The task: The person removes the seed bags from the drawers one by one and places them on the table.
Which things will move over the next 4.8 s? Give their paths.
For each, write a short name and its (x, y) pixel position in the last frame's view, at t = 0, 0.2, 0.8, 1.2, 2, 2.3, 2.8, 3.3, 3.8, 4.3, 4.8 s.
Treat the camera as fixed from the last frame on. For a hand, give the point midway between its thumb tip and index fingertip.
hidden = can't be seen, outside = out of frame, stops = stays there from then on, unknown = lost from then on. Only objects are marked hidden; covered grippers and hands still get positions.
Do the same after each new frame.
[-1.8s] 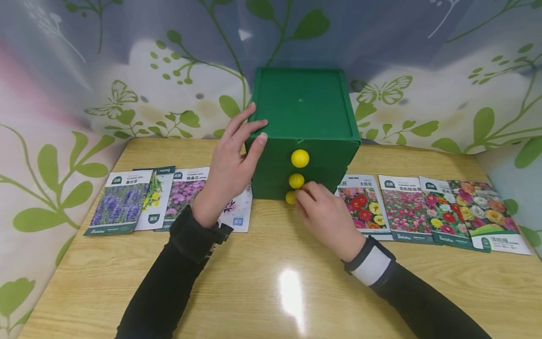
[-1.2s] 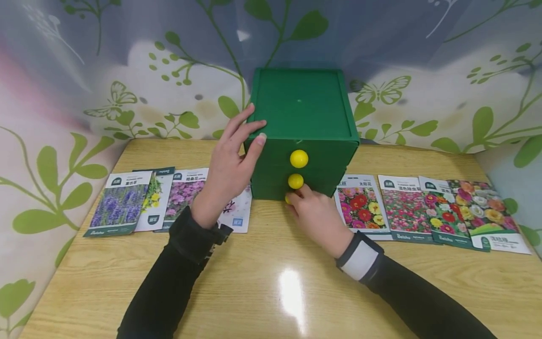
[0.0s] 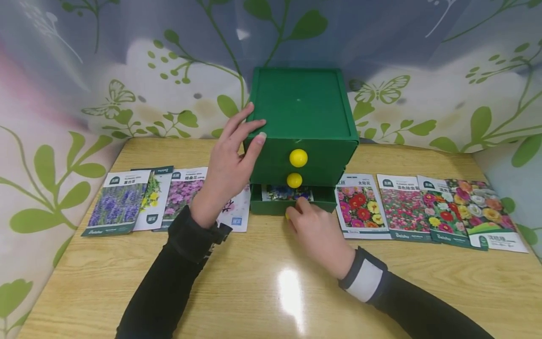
green drawer with yellow knob: (284, 203) (287, 207) (293, 214) (294, 217) (295, 223) stops
blue cornflower seed packet: (286, 193) (286, 193) (286, 193) (286, 193) (286, 193) (286, 193) (286, 193) (286, 193) (287, 214) stops
left hand: (265, 132) (265, 132) (265, 132) (265, 132) (265, 131) (265, 131) (250, 138) (270, 198) (276, 210) stops
right hand: (288, 215) (289, 220) (291, 233) (292, 244) (292, 259) (291, 260) (299, 252) (311, 216) (303, 214) stops

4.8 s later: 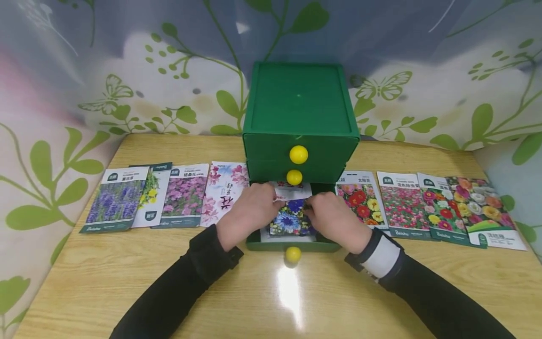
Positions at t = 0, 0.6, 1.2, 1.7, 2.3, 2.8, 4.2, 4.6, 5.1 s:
blue cornflower seed packet: (289, 210) (289, 211) (281, 239) (260, 283) (237, 303) (229, 297) stops
left hand: (278, 205) (275, 206) (259, 235) (240, 282) (220, 300) (212, 292) (268, 217) (273, 217) (275, 209)
right hand: (305, 212) (307, 213) (299, 242) (279, 287) (258, 313) (247, 304) (302, 219) (306, 219) (307, 222)

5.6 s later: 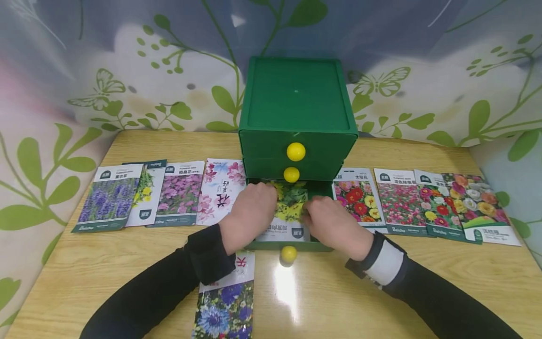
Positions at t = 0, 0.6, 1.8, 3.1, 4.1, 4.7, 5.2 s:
yellow sunflower seed packet: (287, 210) (286, 207) (280, 266) (276, 298) stops
left hand: (269, 205) (269, 197) (258, 261) (257, 309) (257, 287) (260, 212) (272, 207)
right hand: (302, 217) (303, 204) (303, 270) (298, 317) (302, 295) (312, 226) (300, 216)

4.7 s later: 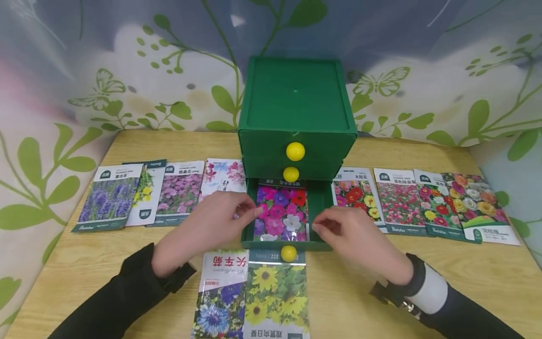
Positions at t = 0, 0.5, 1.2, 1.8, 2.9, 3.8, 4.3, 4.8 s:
pink and purple petunia seed packet: (281, 212) (283, 212) (287, 211) (284, 211) (302, 226) (329, 288) (331, 299) (333, 298)
left hand: (259, 212) (271, 207) (273, 205) (270, 198) (279, 214) (307, 283) (313, 301) (317, 290)
right hand: (311, 226) (300, 215) (301, 218) (297, 206) (320, 219) (351, 286) (353, 305) (352, 299)

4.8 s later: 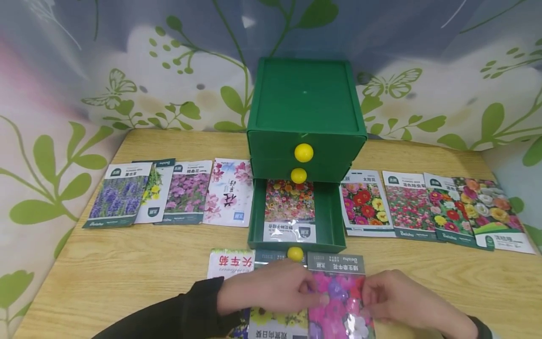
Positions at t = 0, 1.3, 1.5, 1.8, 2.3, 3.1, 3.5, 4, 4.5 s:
left hand: (324, 293) (290, 219) (282, 209) (280, 202) (283, 209) (277, 198) (275, 193) (273, 194) (276, 202)
right hand: (359, 303) (340, 238) (328, 225) (315, 213) (308, 210) (305, 211) (304, 207) (307, 202) (317, 208)

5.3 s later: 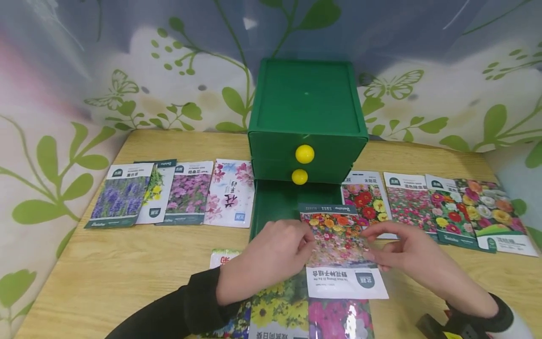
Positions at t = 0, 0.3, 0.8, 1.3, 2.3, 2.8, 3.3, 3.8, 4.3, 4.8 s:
green drawer with yellow knob: (292, 211) (292, 211) (292, 211) (292, 211) (292, 211) (292, 211) (292, 211) (292, 211) (298, 223) (300, 220)
mixed wildflower seed packet: (340, 249) (354, 253) (378, 276) (389, 295) (392, 300) (388, 300) (394, 280) stops
left hand: (311, 240) (321, 246) (348, 269) (360, 315) (362, 322) (363, 280) (319, 185) (275, 129) stops
right hand: (358, 239) (371, 244) (392, 268) (409, 301) (406, 306) (378, 281) (341, 283) (315, 273) (292, 266) (290, 260)

